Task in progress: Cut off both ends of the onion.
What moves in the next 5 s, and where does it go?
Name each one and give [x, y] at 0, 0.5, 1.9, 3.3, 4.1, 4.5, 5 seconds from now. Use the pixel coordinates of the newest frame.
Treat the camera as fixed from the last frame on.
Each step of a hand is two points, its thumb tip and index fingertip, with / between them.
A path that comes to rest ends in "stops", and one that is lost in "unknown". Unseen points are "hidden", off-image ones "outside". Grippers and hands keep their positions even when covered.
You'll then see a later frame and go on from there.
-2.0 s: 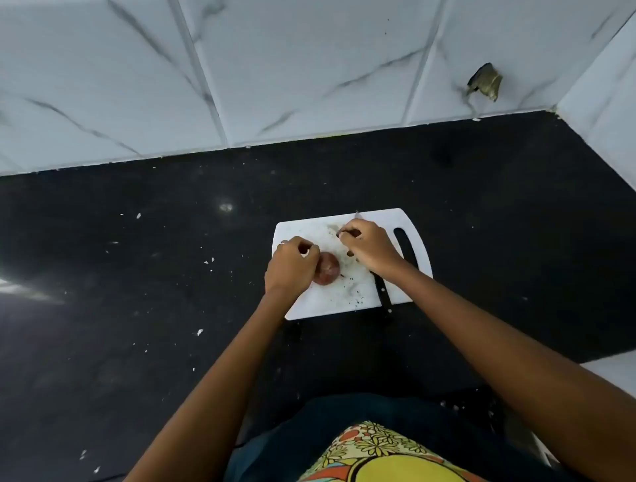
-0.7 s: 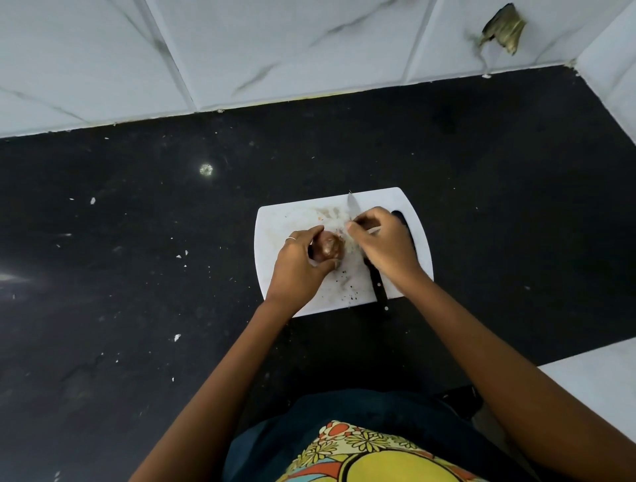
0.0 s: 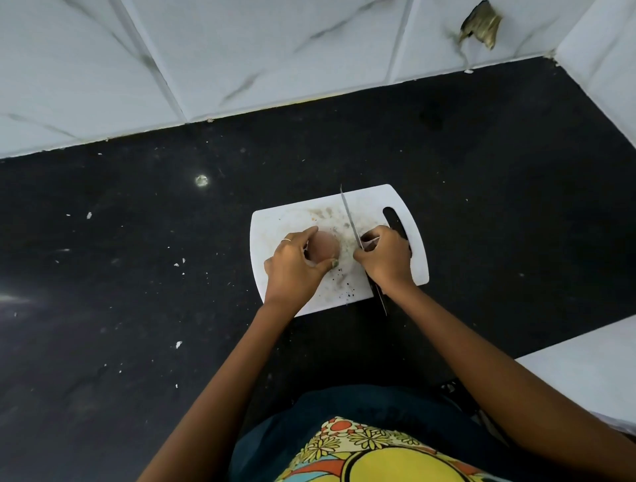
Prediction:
black-handled knife: [363, 252] [369, 253] [354, 261] [353, 253] [353, 261] stops
left hand: [335, 260]/[316, 225] [337, 262]/[316, 226] [336, 262]/[327, 241] [336, 253]/[326, 241] [342, 267]/[321, 236] [333, 245]/[321, 245] [347, 256]/[324, 238]
right hand: [355, 248]/[363, 240] [360, 241]/[357, 244] [359, 274]/[352, 258] [360, 268]/[352, 254] [349, 260]/[351, 258] [352, 258]/[350, 255] [359, 268]/[354, 260]

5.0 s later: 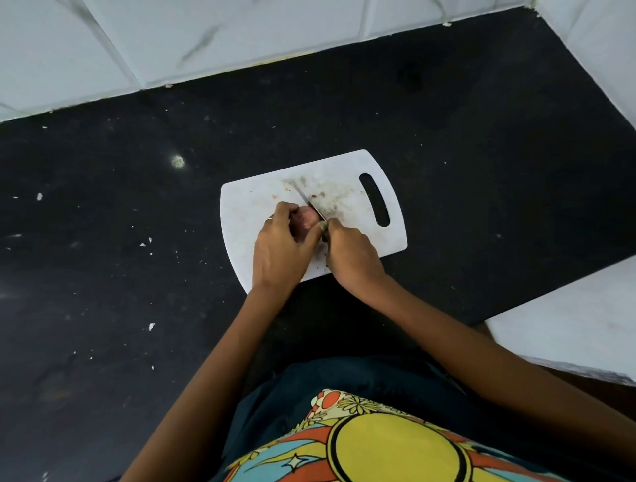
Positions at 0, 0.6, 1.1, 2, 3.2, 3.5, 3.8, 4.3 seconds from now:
red onion: [304, 222] [302, 216] [301, 209] stops
black-handled knife: [331, 228] [327, 223] [332, 225] [326, 213] [329, 214] [334, 228] [338, 234] [333, 226]
left hand: [321, 225]/[298, 208] [305, 219]/[295, 196] [311, 221]/[295, 192] stops
right hand: [335, 238]/[330, 230] [328, 232]/[324, 228] [336, 237]/[329, 228] [322, 221]/[321, 217] [325, 225]/[324, 218] [321, 226]/[323, 219] [326, 234]/[327, 226] [322, 227]/[322, 221]

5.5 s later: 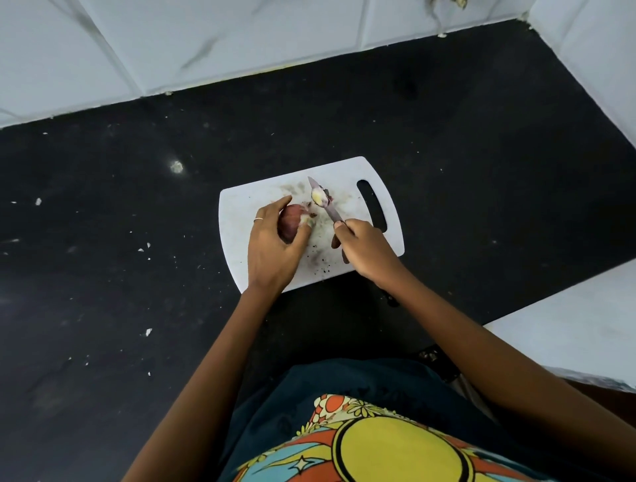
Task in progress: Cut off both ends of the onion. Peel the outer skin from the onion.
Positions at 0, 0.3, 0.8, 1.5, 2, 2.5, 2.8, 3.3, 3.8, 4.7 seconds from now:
black-handled knife: [346, 232] [340, 230] [342, 228] [355, 209] [345, 197] [352, 220] [348, 212] [333, 218] [333, 238] [340, 242]
onion end slice: [320, 197] [309, 194] [315, 186] [312, 186] [319, 194] [341, 223] hidden hidden hidden [344, 218]
left hand: [310, 219]/[292, 197] [325, 187]/[314, 193] [327, 183]/[323, 201] [319, 185]/[319, 180] [315, 205]/[313, 181] [268, 215]/[276, 203] [262, 211]/[264, 221] [287, 213]/[279, 203] [305, 229]/[293, 201] [314, 222]/[295, 197]
right hand: [337, 219]/[337, 243] [330, 219]/[330, 244] [335, 217]/[332, 243] [340, 202]/[336, 214] [320, 193]/[325, 198] [337, 226]/[346, 223] [326, 211]/[336, 219] [293, 219]/[309, 217] [303, 233]/[308, 237] [332, 242]/[331, 237]

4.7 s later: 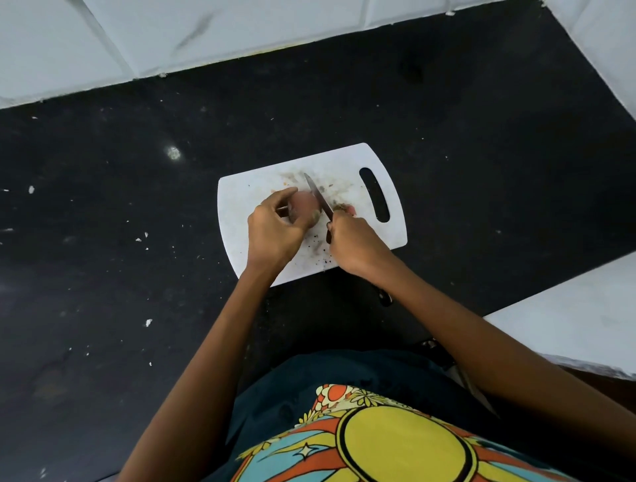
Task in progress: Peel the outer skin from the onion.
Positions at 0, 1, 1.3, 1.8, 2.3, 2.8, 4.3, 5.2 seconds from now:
red onion: [303, 208] [307, 213] [302, 214] [284, 219] [283, 219] [281, 221] [285, 224] [299, 275]
small onion end piece: hidden hidden hidden [308, 207] [308, 207] [309, 210] [346, 202] hidden
left hand: [315, 212]/[295, 186] [313, 218]/[295, 189] [308, 218]/[289, 192] [285, 221]/[272, 193] [287, 222]/[273, 192] [295, 217]/[274, 195] [282, 212]/[289, 199] [292, 248]/[292, 222]
right hand: [334, 233]/[332, 227] [329, 241]/[329, 234] [327, 235]/[328, 230] [339, 226]/[339, 209] [321, 199]/[320, 202] [308, 211]/[304, 205] [346, 183]/[342, 183] [312, 238]/[312, 231]

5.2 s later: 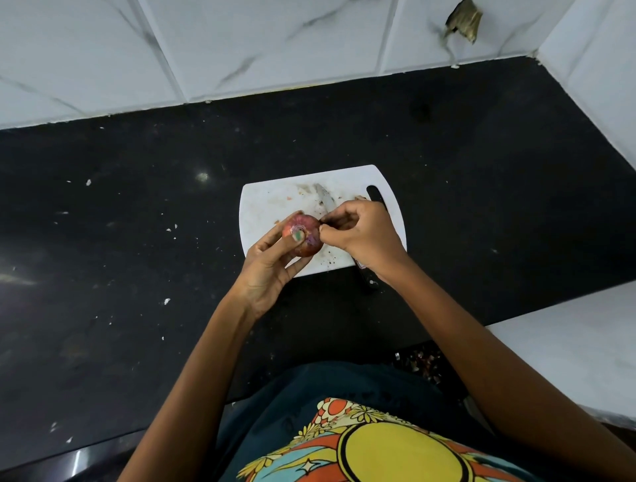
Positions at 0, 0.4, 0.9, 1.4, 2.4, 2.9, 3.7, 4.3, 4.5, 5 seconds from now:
pale onion skin flake: hidden hidden [335, 260] [336, 262] [317, 288] stops
left hand: [301, 236]/[303, 219] [297, 238]/[299, 222] [293, 241]/[303, 235] [302, 245]/[306, 231] [312, 241]/[315, 224] [313, 241]/[313, 226] [313, 244]/[319, 219] [313, 245]/[319, 221] [311, 242]/[317, 223] [311, 239]/[315, 221]
right hand: [319, 230]/[319, 223] [312, 232]/[318, 226] [336, 256]/[341, 254] [350, 241]/[336, 239] [318, 243]/[327, 230] [335, 229]/[335, 228] [317, 239]/[325, 228] [320, 243]/[324, 230] [331, 235]/[329, 231] [323, 235]/[327, 235]

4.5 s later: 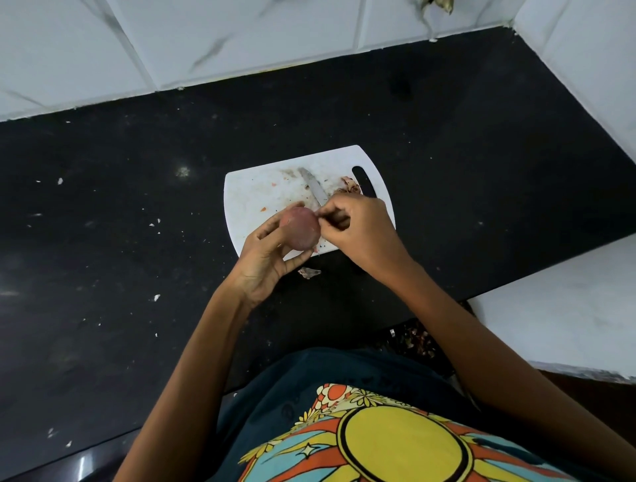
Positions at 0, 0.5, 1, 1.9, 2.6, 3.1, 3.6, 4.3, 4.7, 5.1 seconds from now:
reddish onion skin strip: hidden hidden hidden hidden hidden hidden hidden hidden [305, 209] [322, 205]
left hand: [300, 226]/[305, 206] [299, 223]/[302, 205] [299, 212]/[307, 203] [301, 214]/[307, 199] [301, 223]/[304, 203] [301, 223]/[305, 206] [288, 211]/[297, 207] [291, 211]/[301, 203] [292, 208]/[298, 198] [287, 206]/[295, 192]
right hand: [319, 217]/[317, 213] [311, 218]/[315, 217] [326, 212]/[328, 212] [307, 217]/[314, 206] [309, 226]/[319, 219] [316, 219]/[317, 223] [322, 239]/[335, 249] [315, 206]/[307, 199] [306, 207]/[310, 207] [327, 214]/[336, 215]

